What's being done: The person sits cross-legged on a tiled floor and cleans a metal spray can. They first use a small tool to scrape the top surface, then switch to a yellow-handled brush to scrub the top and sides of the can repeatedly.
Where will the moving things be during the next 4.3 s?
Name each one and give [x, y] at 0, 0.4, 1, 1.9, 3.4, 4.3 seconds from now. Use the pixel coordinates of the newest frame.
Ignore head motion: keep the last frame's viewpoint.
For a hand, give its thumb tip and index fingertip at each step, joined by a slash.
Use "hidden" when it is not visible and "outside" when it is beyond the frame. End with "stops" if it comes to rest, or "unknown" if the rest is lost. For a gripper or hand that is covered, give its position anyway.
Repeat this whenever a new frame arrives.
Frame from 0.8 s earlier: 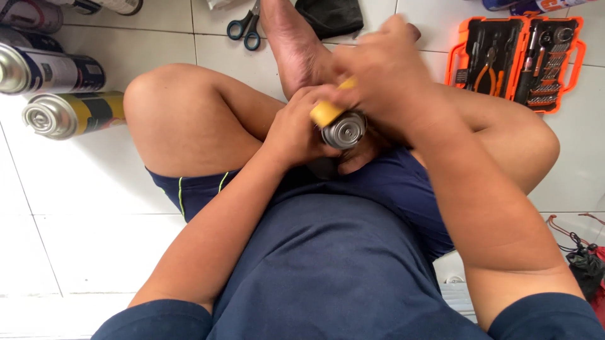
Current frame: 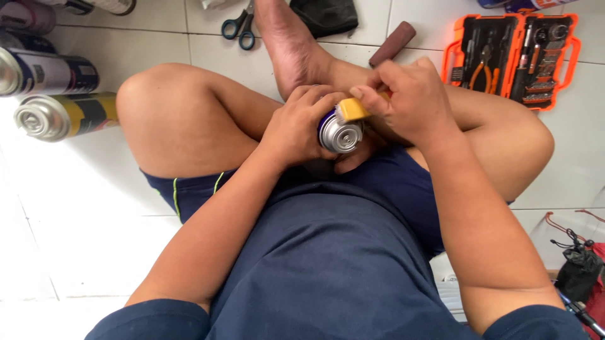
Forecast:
metal spray can: [341, 132] [339, 147] [327, 108] stops
yellow-handled brush: [360, 107] [320, 129] [364, 140] [365, 119] stops
left hand: [336, 155]/[345, 98] [338, 157]/[344, 100] [334, 141]/[337, 81] [334, 135]/[333, 79] [337, 133]/[329, 82] [338, 131]/[329, 82]
right hand: [353, 88]/[375, 91] [307, 105]/[330, 103] [363, 118]/[372, 122] [364, 88]/[362, 103] stops

